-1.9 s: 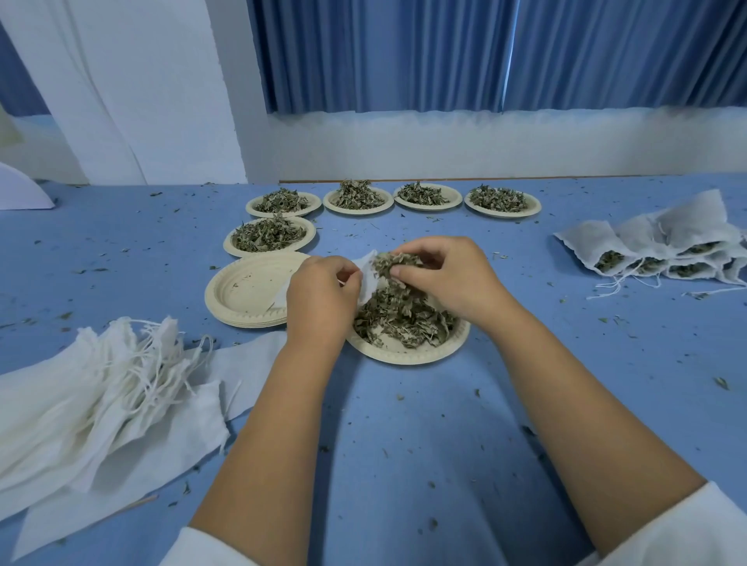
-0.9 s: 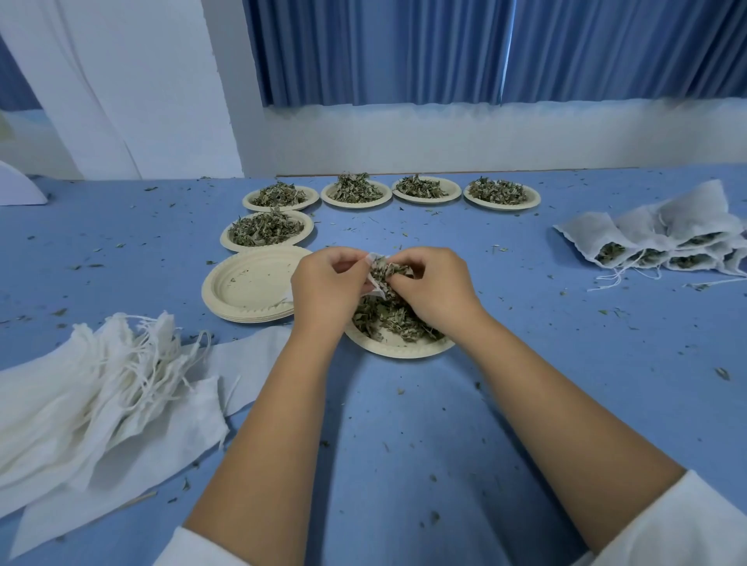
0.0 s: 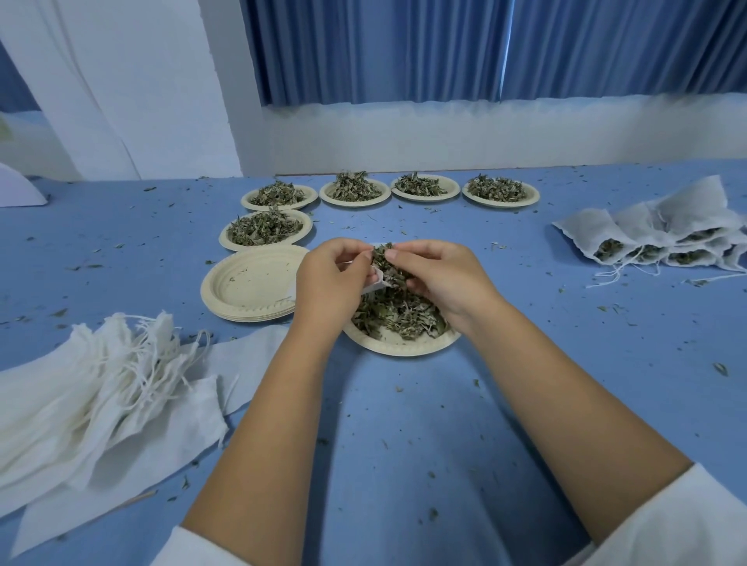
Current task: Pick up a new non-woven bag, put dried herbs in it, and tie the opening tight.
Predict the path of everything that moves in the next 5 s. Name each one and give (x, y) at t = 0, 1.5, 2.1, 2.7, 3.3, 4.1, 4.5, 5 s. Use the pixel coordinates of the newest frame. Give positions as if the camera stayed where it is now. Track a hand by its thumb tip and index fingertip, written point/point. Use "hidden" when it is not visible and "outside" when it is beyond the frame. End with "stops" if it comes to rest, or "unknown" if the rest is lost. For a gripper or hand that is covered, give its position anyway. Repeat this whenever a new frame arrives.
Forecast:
white non-woven drawstring bag: (375, 280) (401, 283) (388, 276) (370, 265) (354, 250) (377, 275) (379, 277) (379, 283)
bunch of dried herbs: (390, 266) (401, 326) (401, 326) (391, 314) (403, 266) (393, 252) (389, 266) (385, 273)
left hand: (362, 254)/(372, 250) (399, 263)/(406, 265) (373, 253)/(381, 252) (344, 241)/(352, 237) (324, 225)/(331, 224) (360, 243)/(367, 243) (368, 254)/(378, 253) (365, 250)/(373, 249)
right hand: (383, 252)/(390, 251) (391, 275)/(404, 279) (394, 274)/(396, 304) (390, 316)/(389, 291) (396, 270)/(398, 259) (392, 260)/(387, 246) (390, 281)/(384, 255) (395, 263)/(371, 261)

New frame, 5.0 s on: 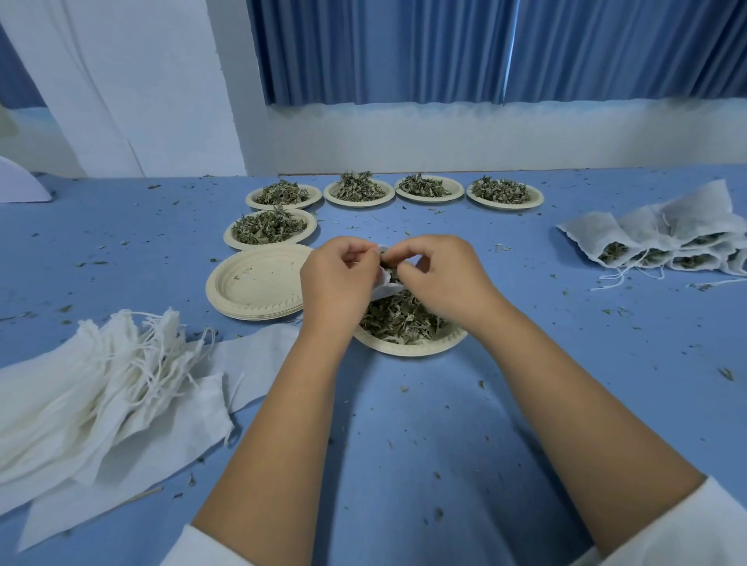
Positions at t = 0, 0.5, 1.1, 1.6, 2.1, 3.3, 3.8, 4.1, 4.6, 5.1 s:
white non-woven drawstring bag: (385, 284) (375, 268) (370, 265) (364, 260) (381, 272) (385, 289) (388, 288) (378, 280) (379, 275) (378, 271)
bunch of dried herbs: (391, 273) (399, 315) (389, 314) (402, 281) (406, 230) (394, 285) (396, 265) (382, 259) (385, 259) (383, 266)
left hand: (371, 250)/(379, 249) (351, 245)/(361, 242) (345, 241)/(354, 239) (334, 240)/(340, 237) (363, 248)/(372, 249) (376, 261)/(387, 261) (379, 258)/(387, 261) (362, 251)/(370, 249) stops
right hand: (401, 264)/(378, 261) (403, 301)/(405, 292) (387, 324)/(380, 302) (397, 272)/(408, 262) (408, 224)/(411, 221) (396, 285)/(382, 283) (391, 277)/(396, 258) (385, 261)/(381, 263) (388, 259)/(384, 270) (394, 257)/(380, 249)

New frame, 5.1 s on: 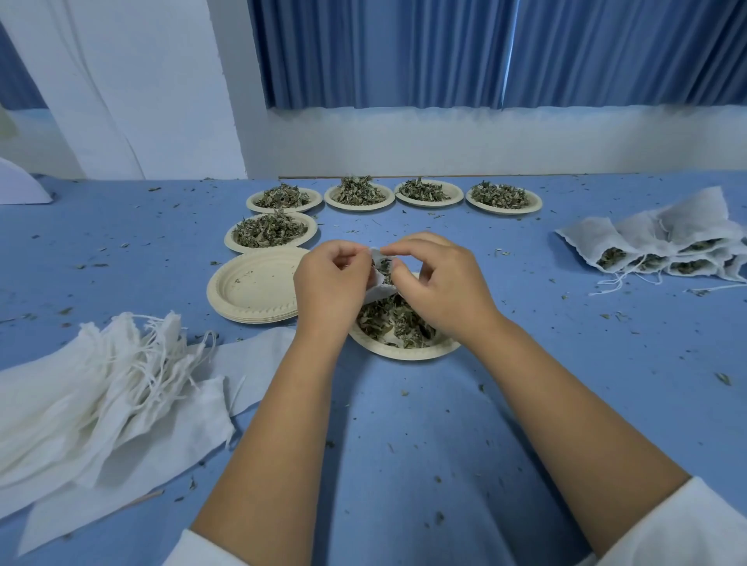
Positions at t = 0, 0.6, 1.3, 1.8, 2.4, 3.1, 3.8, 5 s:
white non-woven drawstring bag: (379, 275) (378, 273) (381, 273) (384, 274) (384, 273) (380, 271) (380, 280) (390, 263)
bunch of dried herbs: (384, 270) (390, 322) (390, 322) (390, 322) (390, 322) (419, 283) (393, 252) (405, 281)
left hand: (363, 253)/(373, 254) (359, 250)/(369, 251) (364, 250)/(372, 251) (364, 250)/(374, 252) (359, 250)/(367, 250) (356, 249)/(365, 250) (363, 253)/(371, 253) (383, 266)/(388, 263)
right hand: (395, 261)/(381, 253) (386, 286)/(384, 284) (393, 300)/(372, 291) (400, 302)/(367, 283) (394, 337)/(395, 316) (411, 272)/(410, 268) (398, 247)/(394, 239) (407, 265)/(397, 258)

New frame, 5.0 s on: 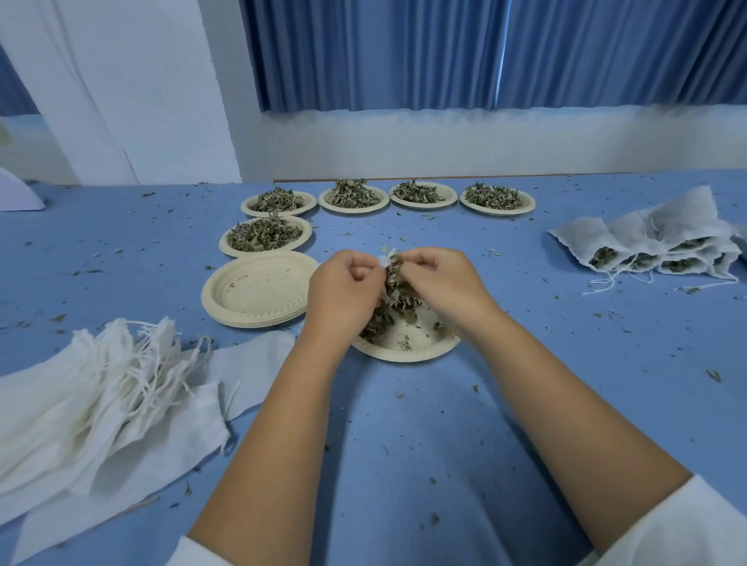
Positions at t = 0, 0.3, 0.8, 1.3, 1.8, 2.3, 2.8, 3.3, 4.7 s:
white non-woven drawstring bag: (384, 266) (385, 282) (385, 285) (367, 272) (370, 275) (383, 289) (389, 293) (381, 288) (357, 262)
bunch of dried herbs: (398, 284) (394, 278) (378, 318) (378, 318) (378, 318) (378, 318) (378, 318) (378, 318) (387, 303)
left hand: (377, 268)/(382, 266) (374, 268)/(381, 272) (367, 262)/(374, 264) (343, 255)/(353, 255) (349, 259)/(360, 263) (363, 265)/(368, 272) (369, 271)/(376, 275) (359, 268)/(367, 273) (321, 247)/(328, 243)
right hand: (401, 267)/(391, 260) (394, 275)/(393, 261) (398, 270)/(379, 270) (401, 277)/(373, 281) (387, 302)/(368, 301) (401, 257)/(388, 250) (401, 265)/(405, 274) (432, 247)/(432, 254) (395, 309)/(408, 305)

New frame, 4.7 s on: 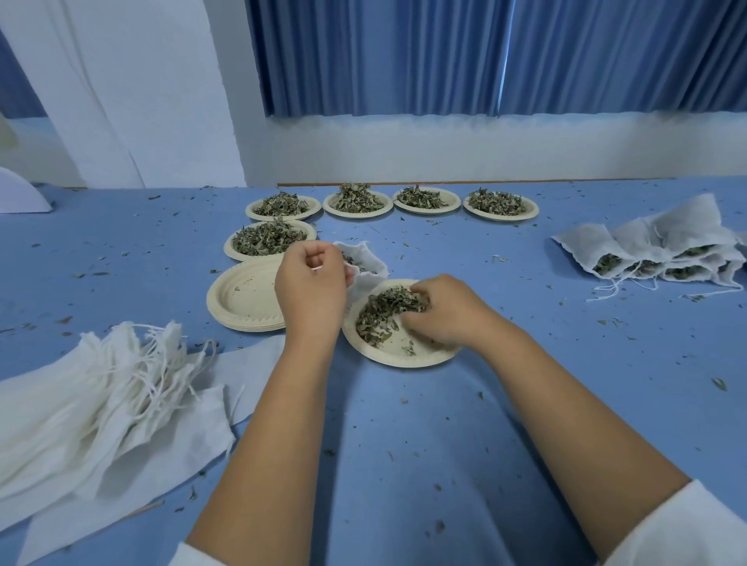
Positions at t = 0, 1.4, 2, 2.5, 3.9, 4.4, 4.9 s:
white non-woven drawstring bag: (362, 267) (372, 276) (392, 298) (385, 291) (376, 278) (374, 284) (384, 300)
bunch of dried herbs: (392, 308) (421, 263) (412, 281) (395, 281) (379, 273) (373, 276) (372, 333)
left hand: (327, 252)/(334, 248) (345, 255)/(353, 253) (390, 271)/(394, 274) (376, 271)/(384, 275) (356, 258)/(366, 261) (355, 258)/(366, 260) (370, 275)/(385, 278)
right hand: (400, 314)/(412, 310) (413, 258)/(420, 248) (397, 288)/(392, 279) (389, 277)/(385, 266) (411, 270)/(400, 267) (391, 286)/(368, 266) (386, 324)/(383, 321)

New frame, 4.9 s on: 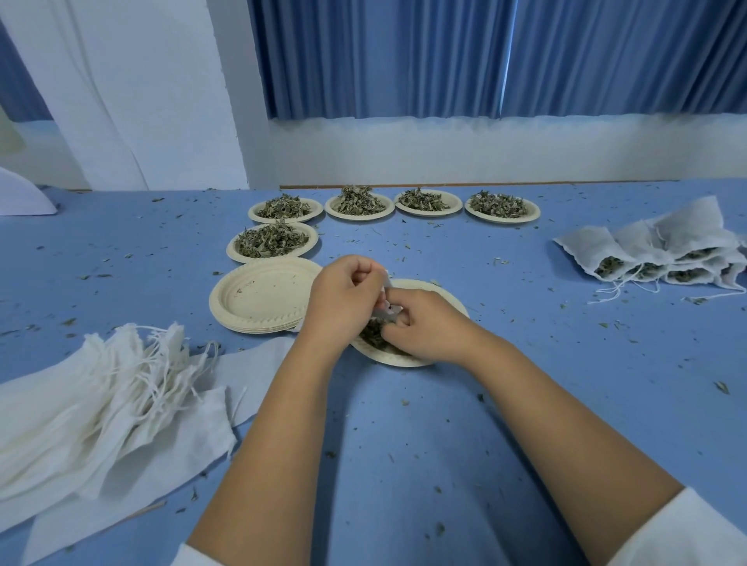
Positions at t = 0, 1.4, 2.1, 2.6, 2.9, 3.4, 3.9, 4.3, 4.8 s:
white non-woven drawstring bag: (385, 302) (371, 274) (378, 285) (387, 288) (385, 286) (382, 280) (390, 292) (382, 280) (376, 276)
bunch of dried herbs: (373, 335) (398, 324) (386, 273) (393, 277) (388, 278) (388, 284) (400, 317) (410, 343) (410, 343)
left hand: (371, 278)/(386, 280) (342, 255)/(348, 252) (363, 261)/(372, 262) (376, 268)/(383, 272) (369, 268)/(378, 268) (361, 262)/(373, 262) (378, 273)/(390, 275) (356, 263)/(369, 264) (349, 264)/(360, 264)
right hand: (387, 326)/(384, 323) (384, 332)/(375, 326) (381, 280)/(381, 267) (388, 293)/(387, 264) (395, 279)/(394, 268) (403, 279)/(386, 273) (397, 314)/(385, 317) (438, 293)/(407, 296) (386, 344)/(371, 327)

